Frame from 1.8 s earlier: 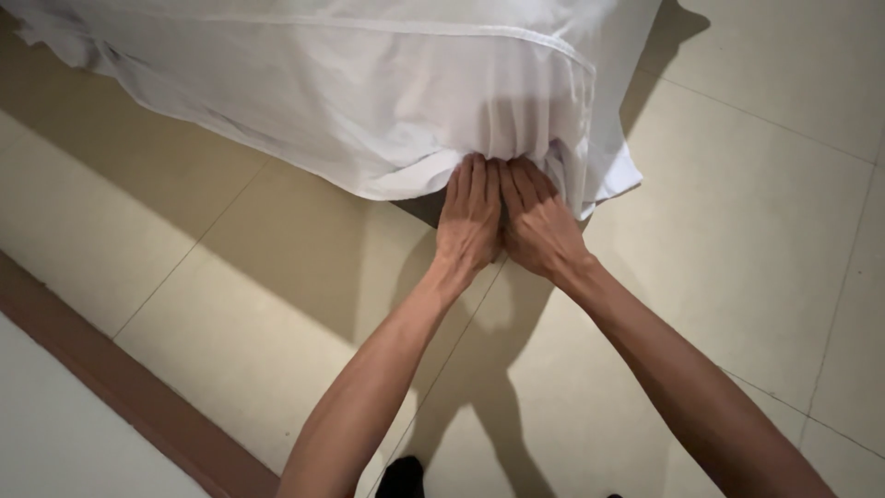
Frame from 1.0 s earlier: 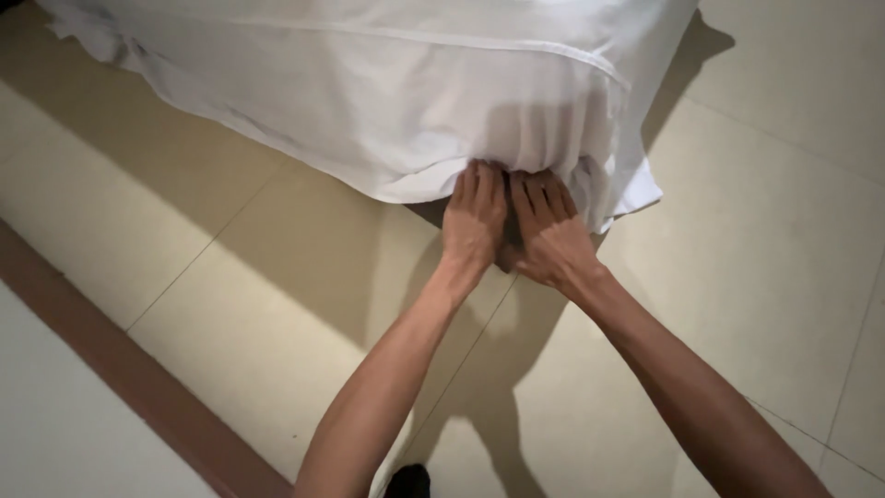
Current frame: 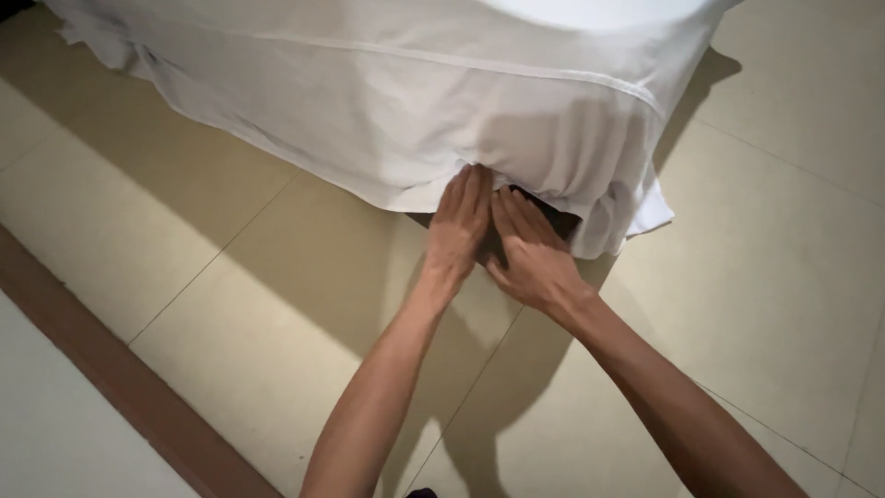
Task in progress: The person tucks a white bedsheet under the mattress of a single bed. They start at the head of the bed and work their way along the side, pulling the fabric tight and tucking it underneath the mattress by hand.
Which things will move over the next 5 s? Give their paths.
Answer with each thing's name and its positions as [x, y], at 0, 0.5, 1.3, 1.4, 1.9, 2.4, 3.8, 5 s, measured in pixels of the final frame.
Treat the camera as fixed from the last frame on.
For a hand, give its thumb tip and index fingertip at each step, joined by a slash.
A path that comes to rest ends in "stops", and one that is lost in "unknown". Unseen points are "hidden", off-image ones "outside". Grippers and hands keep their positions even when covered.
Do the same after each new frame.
white bedsheet: [449, 90] [435, 87] [445, 83] [449, 82] [452, 88] [455, 95] [519, 66] [482, 67]
left hand: [480, 211]/[485, 170] [447, 191]/[455, 156] [440, 177]/[440, 158] [438, 174]/[441, 156] [441, 178]/[444, 152] [443, 201]/[440, 149] [419, 201]/[412, 138] [410, 159]/[407, 134]
right hand: [490, 260]/[502, 194] [458, 223]/[466, 167] [466, 229]/[453, 170] [464, 228]/[455, 167] [442, 227]/[447, 163] [450, 220]/[448, 156] [434, 222]/[439, 147] [433, 218]/[418, 146]

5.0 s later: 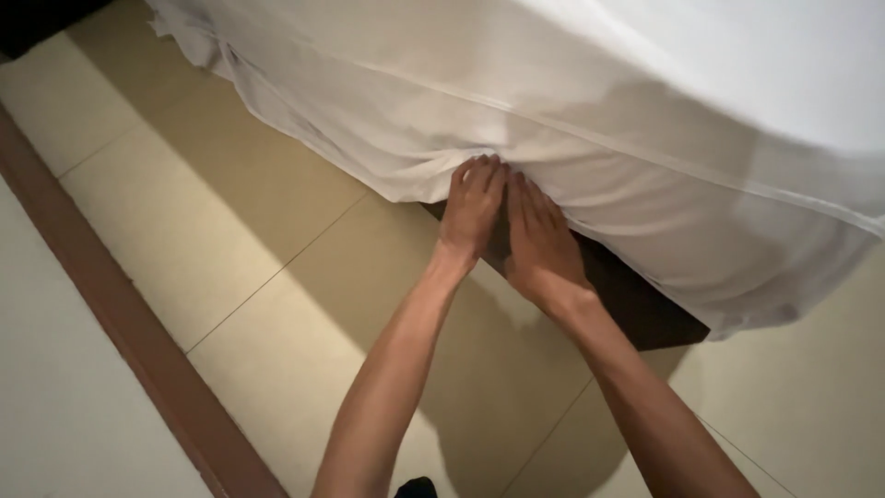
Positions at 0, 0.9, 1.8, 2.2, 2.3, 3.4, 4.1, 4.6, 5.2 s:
white bedsheet: [595, 111] [571, 110] [566, 78] [549, 80] [549, 80] [542, 81] [519, 75] [502, 85] [503, 71]
left hand: [498, 189]/[500, 164] [464, 189]/[475, 155] [438, 182]/[444, 150] [448, 158]/[447, 142] [452, 160]/[452, 135] [429, 174]/[415, 125] [395, 138]/[378, 90] [380, 136]/[379, 106] [407, 143]/[407, 111]
right hand: [514, 253]/[514, 181] [515, 252]/[526, 191] [469, 227]/[461, 160] [456, 220]/[455, 153] [453, 217]/[455, 144] [434, 180]/[422, 128] [430, 159]/[406, 109] [423, 184]/[403, 133] [420, 182]/[409, 125]

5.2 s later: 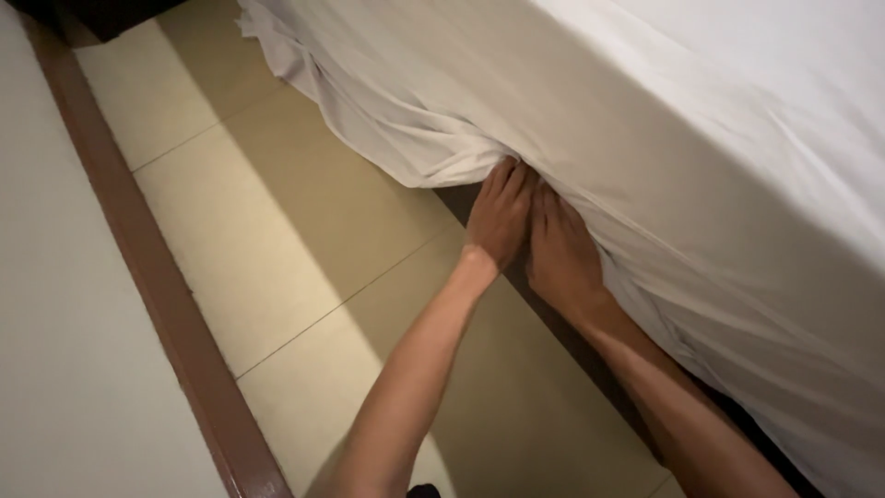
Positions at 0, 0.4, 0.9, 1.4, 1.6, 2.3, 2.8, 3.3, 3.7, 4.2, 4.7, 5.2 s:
white bedsheet: [664, 152] [674, 138] [649, 136] [631, 126] [634, 129] [658, 123] [628, 123] [593, 128] [587, 125] [607, 113] [598, 116] [562, 108]
left hand: [528, 203]/[534, 169] [507, 198]/[520, 166] [494, 176]/[510, 145] [502, 166]/[503, 141] [502, 169]/[505, 139] [497, 192]/[509, 149] [451, 169]/[454, 132] [432, 134]/[437, 114] [452, 151]/[451, 123] [451, 153]/[458, 121] [460, 186]/[462, 128] [419, 149]/[410, 91]
right hand: [536, 249]/[540, 188] [538, 253]/[543, 193] [529, 209]/[519, 162] [510, 208]/[513, 163] [519, 201]/[517, 157] [503, 222]/[514, 160] [500, 182]/[490, 133] [477, 205]/[468, 152] [458, 211]/[460, 149] [457, 218]/[467, 148] [455, 213]/[469, 145] [447, 189]/[447, 118]

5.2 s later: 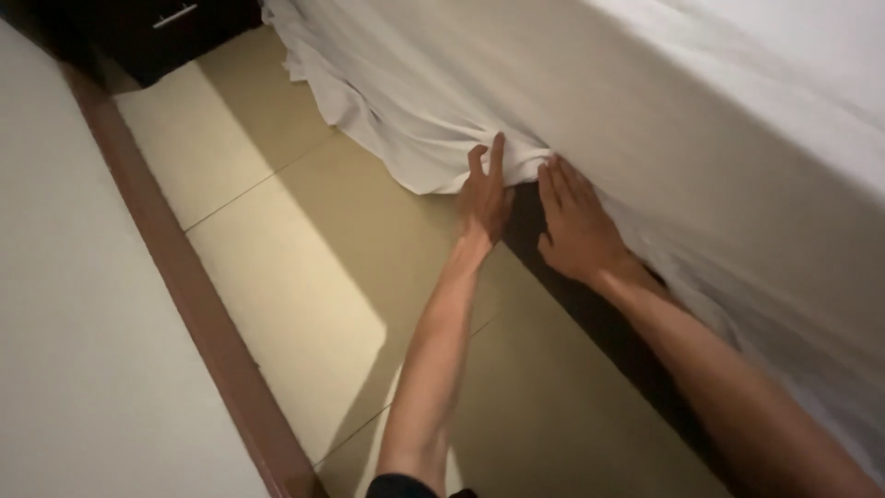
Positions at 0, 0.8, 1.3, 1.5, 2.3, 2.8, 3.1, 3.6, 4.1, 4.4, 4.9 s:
white bedsheet: [671, 152] [673, 153] [677, 136] [671, 137] [671, 96] [650, 72] [666, 42] [724, 32] [692, 47] [677, 46] [671, 64]
left hand: [505, 192]/[499, 137] [497, 152]/[498, 138] [529, 154]/[521, 123] [526, 162]/[520, 128] [534, 166]/[533, 121] [482, 232]/[474, 158] [458, 228]/[452, 169] [485, 219]/[494, 148] [518, 183]/[488, 121] [492, 154]/[473, 77] [494, 148]/[516, 97]
right hand: [545, 235]/[548, 166] [537, 234]/[548, 166] [529, 218]/[542, 150] [529, 212]/[537, 144] [546, 194]/[544, 127] [557, 198]/[543, 131] [547, 207]/[536, 131] [546, 197]/[547, 127] [529, 195]/[533, 121] [536, 192]/[530, 121] [534, 189]/[531, 114]

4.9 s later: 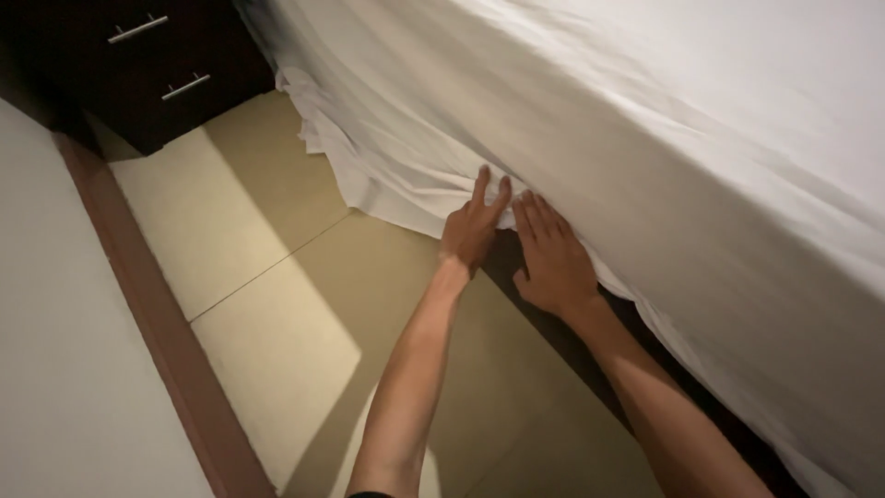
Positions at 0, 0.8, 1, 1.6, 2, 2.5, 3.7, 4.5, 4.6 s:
white bedsheet: [657, 166] [661, 174] [645, 179] [653, 180] [654, 188] [655, 187] [651, 183] [598, 124] [589, 115]
left hand: [483, 223]/[506, 178] [490, 211]/[498, 173] [506, 211]/[503, 172] [503, 229]/[512, 186] [504, 218]/[513, 185] [502, 229]/[512, 190] [503, 233]/[515, 191] [452, 183]/[437, 138] [442, 186]/[436, 145]
right hand: [521, 272]/[520, 202] [514, 262]/[525, 201] [511, 266]/[517, 198] [533, 257]/[524, 199] [530, 255]/[520, 200] [531, 258]/[522, 208] [519, 265]/[524, 206] [494, 213]/[475, 155] [484, 213]/[468, 154]

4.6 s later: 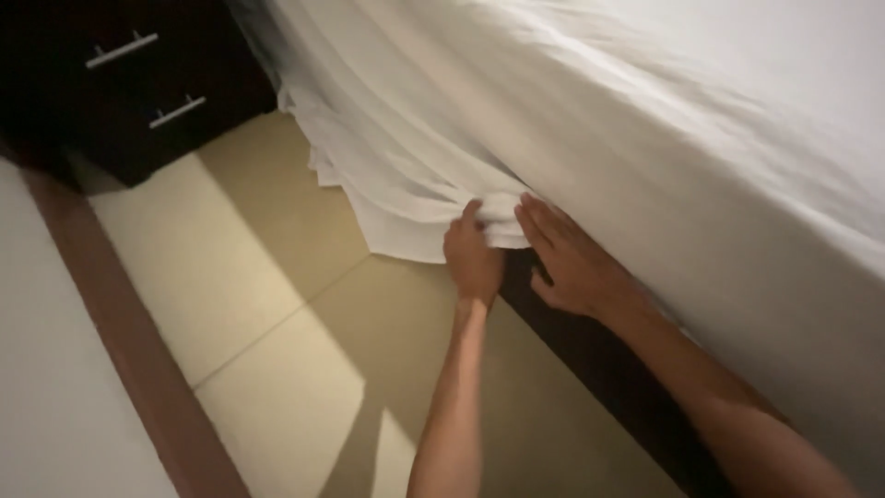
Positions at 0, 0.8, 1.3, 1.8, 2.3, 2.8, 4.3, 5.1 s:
white bedsheet: [657, 166] [694, 161] [699, 148] [672, 145] [646, 135] [647, 135] [615, 145] [592, 131]
left hand: [482, 234]/[476, 191] [490, 213]/[478, 180] [499, 183]/[508, 152] [499, 176]/[511, 147] [508, 189]/[518, 166] [511, 195]/[511, 147] [471, 182]/[465, 151] [444, 146]/[451, 119]
right hand: [538, 271]/[522, 208] [552, 248]/[553, 187] [569, 267]/[560, 216] [541, 277]/[540, 209] [530, 234]/[532, 174] [542, 238]/[531, 178] [493, 234]/[489, 166] [459, 221]/[477, 147]

